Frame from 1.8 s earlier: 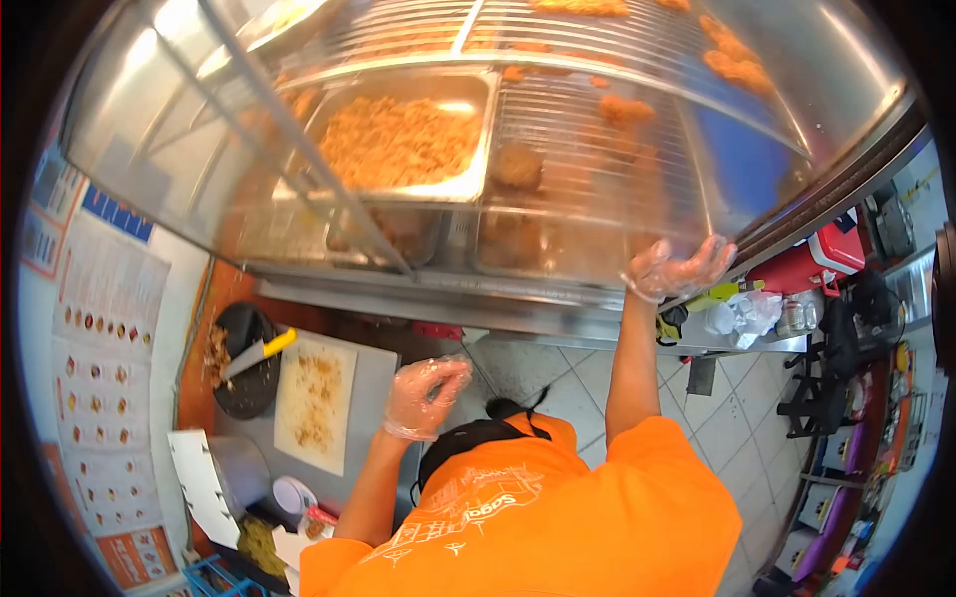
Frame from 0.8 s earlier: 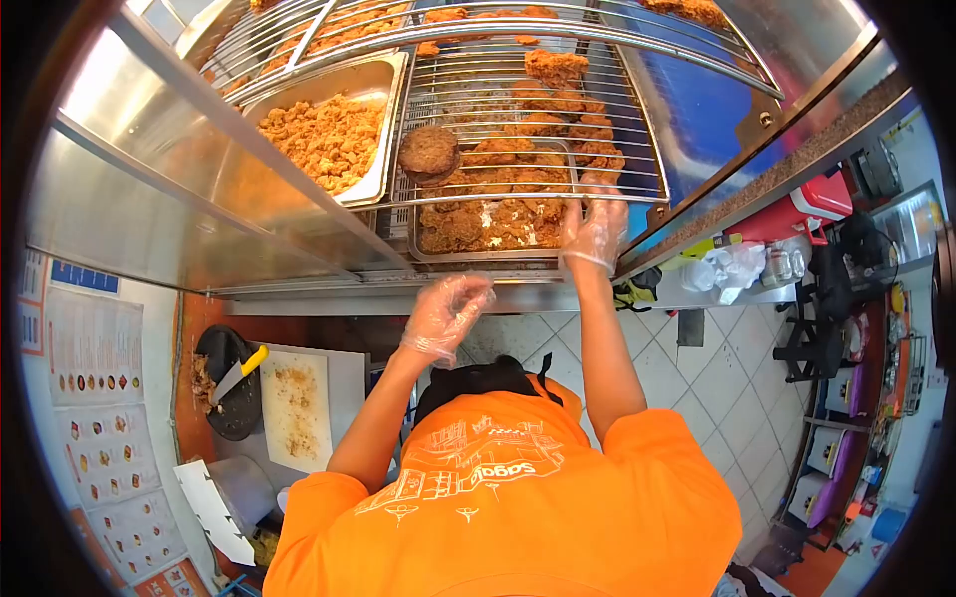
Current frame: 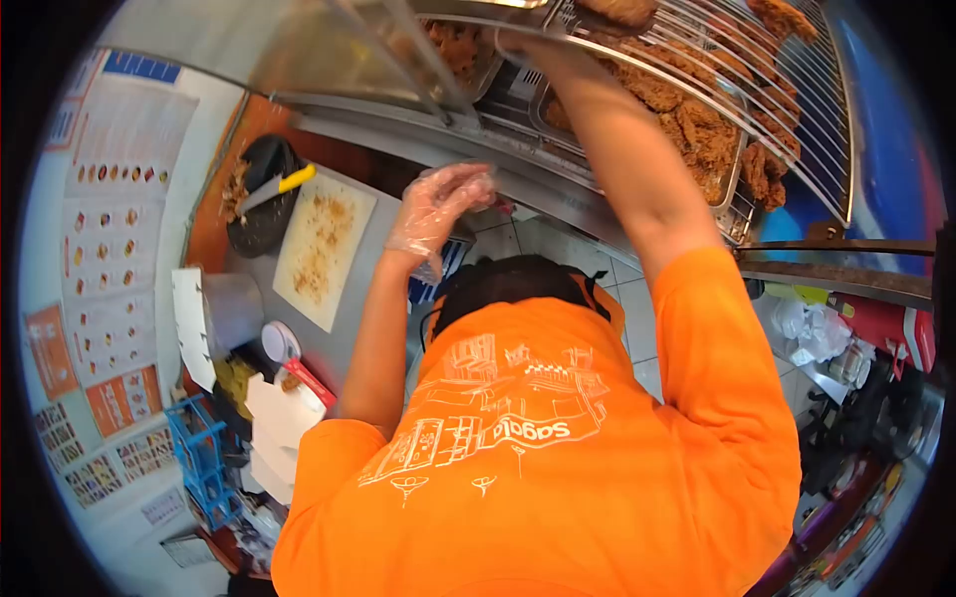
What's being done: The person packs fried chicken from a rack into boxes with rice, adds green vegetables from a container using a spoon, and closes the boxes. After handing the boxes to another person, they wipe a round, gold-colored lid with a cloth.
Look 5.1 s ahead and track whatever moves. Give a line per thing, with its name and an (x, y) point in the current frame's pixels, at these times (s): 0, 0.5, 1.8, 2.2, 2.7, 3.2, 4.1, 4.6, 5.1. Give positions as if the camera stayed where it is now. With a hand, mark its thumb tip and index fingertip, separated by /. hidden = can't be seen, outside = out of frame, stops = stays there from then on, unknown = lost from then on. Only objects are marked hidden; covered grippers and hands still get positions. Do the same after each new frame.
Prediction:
white flat cardboard cover: (191, 328) (191, 328) (191, 328) (191, 328) (191, 328) (191, 328) (186, 362) (269, 255) (169, 357)
plastic bucket of green vegetables: (232, 313) (232, 313) (232, 313) (232, 313) (232, 313) (232, 313) (232, 313) (214, 305) (226, 308)
small fried chicken piece: hidden hidden (466, 187) (372, 351) (311, 464) (307, 451) (284, 466) hidden hidden
left hand: (480, 185)/(486, 170) (435, 229)/(441, 214) (443, 156)/(466, 151) (350, 323)/(362, 302) (317, 451)/(303, 453) (311, 445)/(307, 440) (230, 415)/(229, 405) (202, 356)/(208, 355) (223, 362)/(221, 365)
right hand: (497, 61)/(496, 48) (451, 45)/(448, 32) (472, 60)/(476, 48) (474, 25)/(466, 18) outside (311, 317)/(313, 308) (209, 356)/(221, 353) (310, 237)/(326, 226) (229, 328)/(229, 313)

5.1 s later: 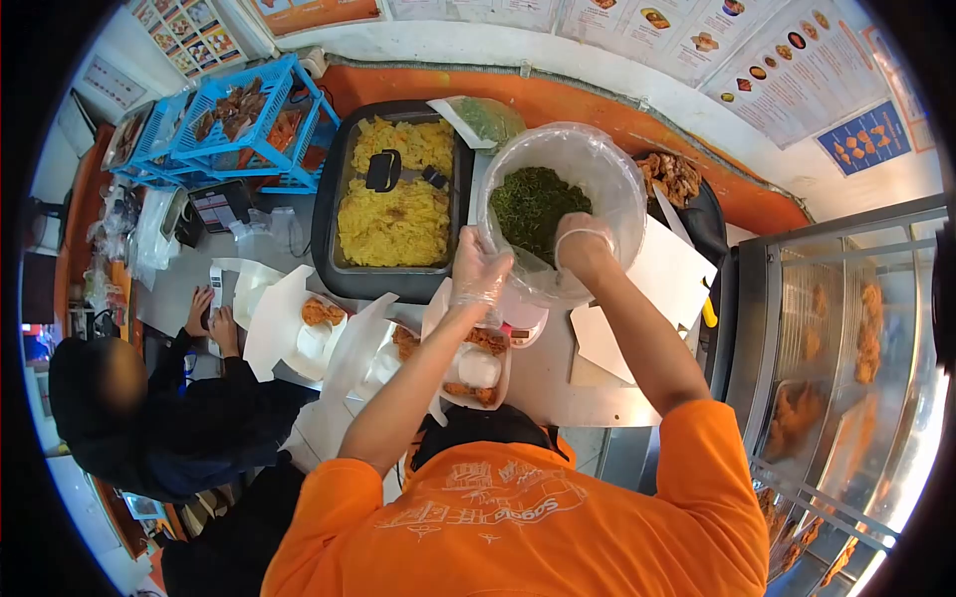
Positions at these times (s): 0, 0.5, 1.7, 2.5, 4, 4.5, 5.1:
plastic bucket of green vegetables: (562, 212) (554, 223) (541, 203) stops
serving spoon: hidden hidden (554, 208) (567, 205) (509, 213) (373, 377) (384, 355)
left hand: (509, 256)/(491, 240) (490, 265)/(478, 249) (545, 213)/(529, 158) (538, 198)/(533, 190) (273, 353)/(266, 343) (329, 371)/(320, 343) (355, 393)/(349, 370)
right hand: (556, 248)/(574, 241) (571, 216)/(570, 215) (560, 205)/(558, 211) (576, 206)/(571, 210) (526, 241)/(524, 234) (377, 397)/(378, 394) (384, 372)/(387, 371)

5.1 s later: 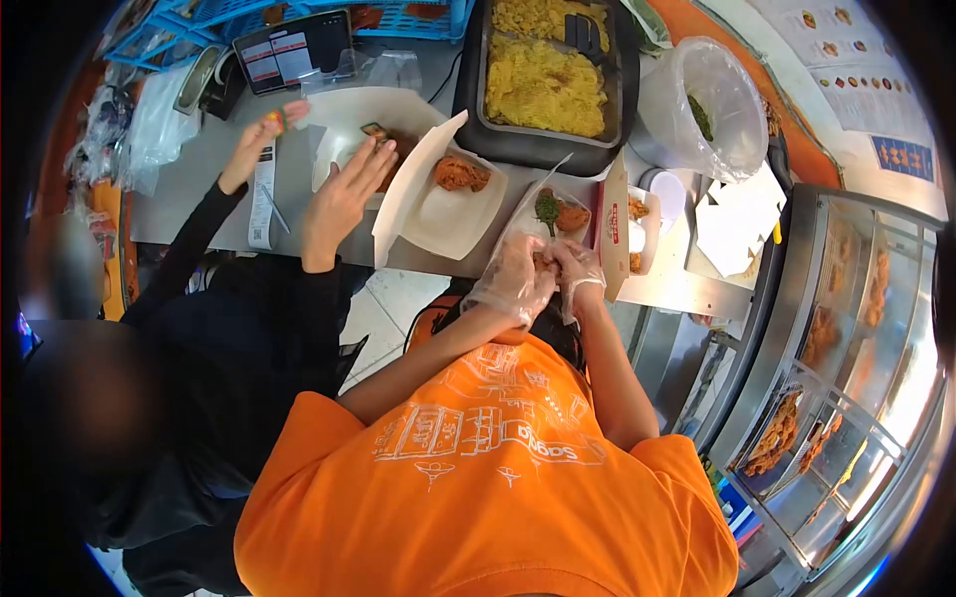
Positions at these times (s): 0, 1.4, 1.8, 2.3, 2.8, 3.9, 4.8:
serving spoon: (551, 227) (727, 109) (736, 115) (747, 123) (755, 121) (731, 142) hidden
left hand: (548, 269)/(537, 241) (575, 235)/(562, 176) (637, 202)/(618, 159) (748, 133)/(747, 96) (742, 125)/(743, 94) (404, 285)/(406, 286) (295, 206)/(284, 209)
right hand: (554, 246)/(550, 246) (734, 134)/(728, 131) (700, 143)/(695, 141) (754, 126)/(747, 129) (767, 143)/(761, 150) (745, 173)/(736, 168) (560, 119)/(562, 113)

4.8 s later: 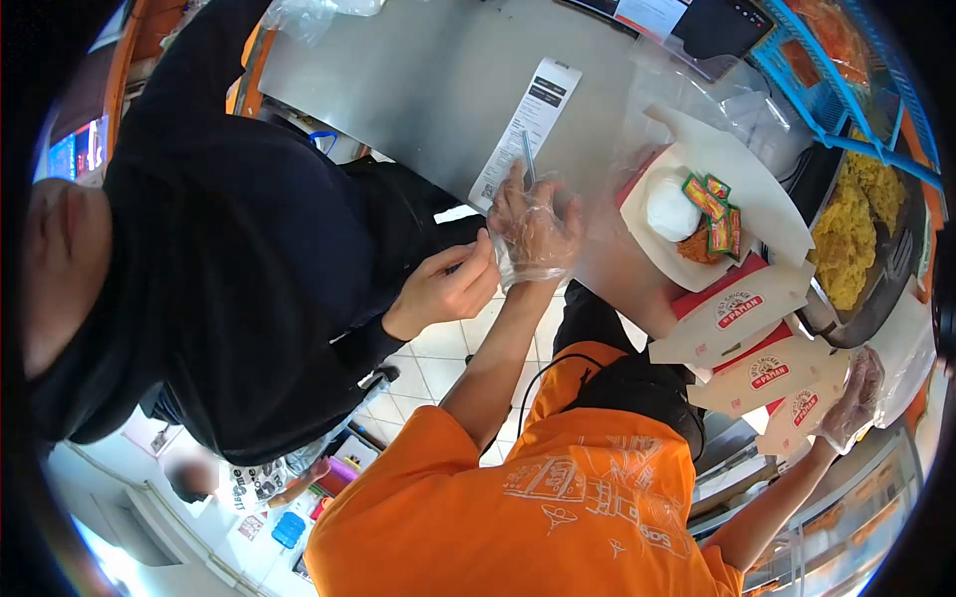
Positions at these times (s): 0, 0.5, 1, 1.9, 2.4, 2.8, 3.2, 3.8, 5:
fried chicken piece: hidden hidden hidden hidden hidden hidden outside (744, 590) (665, 257)
fried chicken piece: hidden hidden hidden hidden hidden hidden hidden outside (763, 419)
left hand: (578, 201)/(555, 189) (583, 208)/(564, 196) (594, 214)/(577, 200) (747, 566)/(748, 564) outside outside/(763, 593) outside outside/(754, 587) (684, 294)/(669, 236)
right hand: (860, 363)/(862, 351) (860, 354)/(862, 340) (861, 380)/(866, 368) (710, 554)/(710, 553) outside outside outside outside (747, 452)/(783, 414)

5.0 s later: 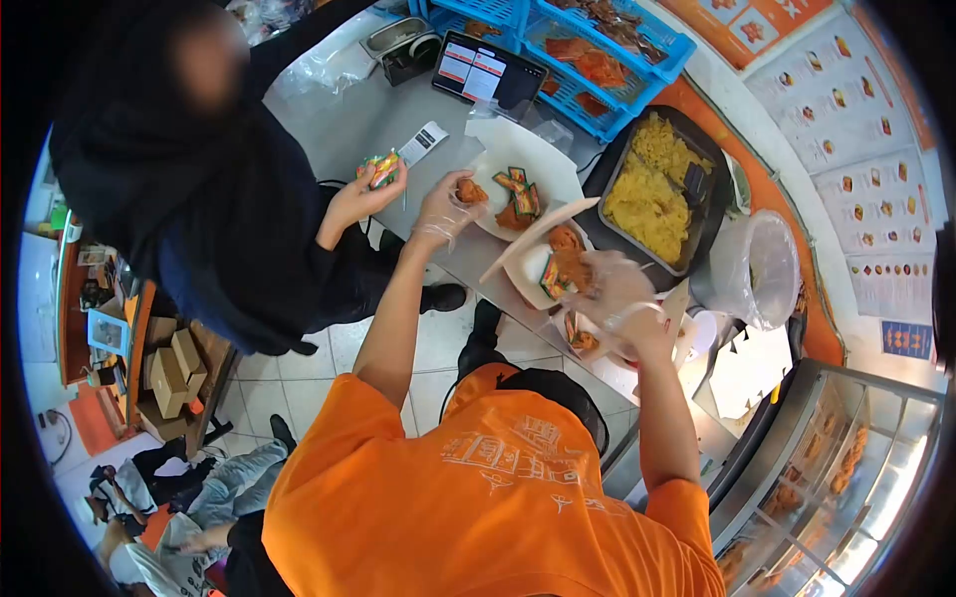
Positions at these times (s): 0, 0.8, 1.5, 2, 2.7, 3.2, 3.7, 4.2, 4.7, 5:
white flat cardboard cover: (750, 367) (750, 367) (750, 367) (750, 367) (750, 367) (750, 367) (751, 360) (742, 394) (729, 404) (734, 404)
yellow-handled knife: (776, 390) (776, 390) (776, 390) (776, 390) (776, 390) (776, 390) (776, 390) (791, 337) (789, 361) (789, 361)
red and white takeout box: (672, 321) (672, 321) (672, 321) (658, 342) (620, 332) stops
fried chicken piece: (471, 191) (474, 167) (494, 173) stops
fried chicken piece: (580, 275) (525, 279) (534, 277) stops
left hand: (484, 205)/(470, 176) (476, 188)/(479, 173) (478, 179)/(471, 157) (557, 345)/(539, 345) (542, 347)/(539, 352) (574, 373)/(566, 367) (584, 404)/(569, 396) (716, 416)/(705, 408) (697, 400)/(689, 392) (693, 399)/(690, 393)
right hand: (575, 296)/(592, 259) (533, 285)/(540, 281) (735, 296)/(729, 291) (669, 363)/(669, 360) (646, 362)/(644, 353) (707, 365)/(703, 360) (771, 352)/(788, 337) (774, 358)/(778, 345) (753, 369)/(766, 356) (758, 370)/(770, 354)

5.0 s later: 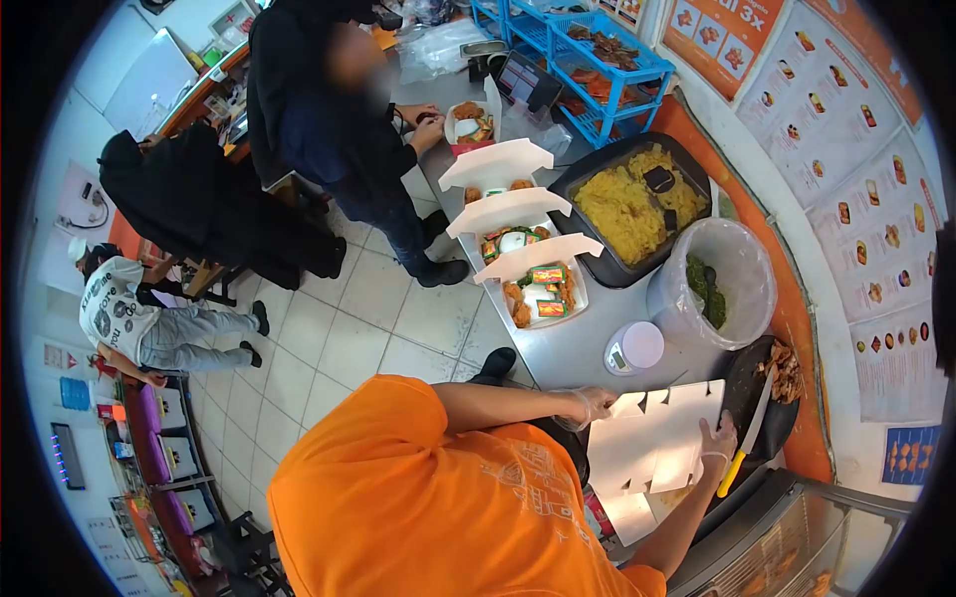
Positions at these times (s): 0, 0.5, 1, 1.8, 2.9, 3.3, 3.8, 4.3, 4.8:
white flat cardboard cover: (654, 440) (683, 417) (715, 243) (502, 43) (502, 43) (502, 43) (502, 43) (736, 277) (767, 428)
left hand: (608, 416)/(608, 412) (638, 387)/(640, 380) (709, 268)/(687, 217) (529, 139)/(548, 137) (463, 110)/(474, 110) (462, 109)/(473, 109) (517, 123)/(530, 125) (685, 272)/(680, 269) (683, 280)/(662, 269)
right hand: (705, 423)/(726, 412) (747, 438)/(755, 431) (792, 323)/(813, 330) (762, 252)/(784, 258) (504, 100)/(510, 98) (501, 86)/(506, 82) (783, 245)/(803, 268) (777, 375)/(772, 378) (795, 464)/(796, 467)

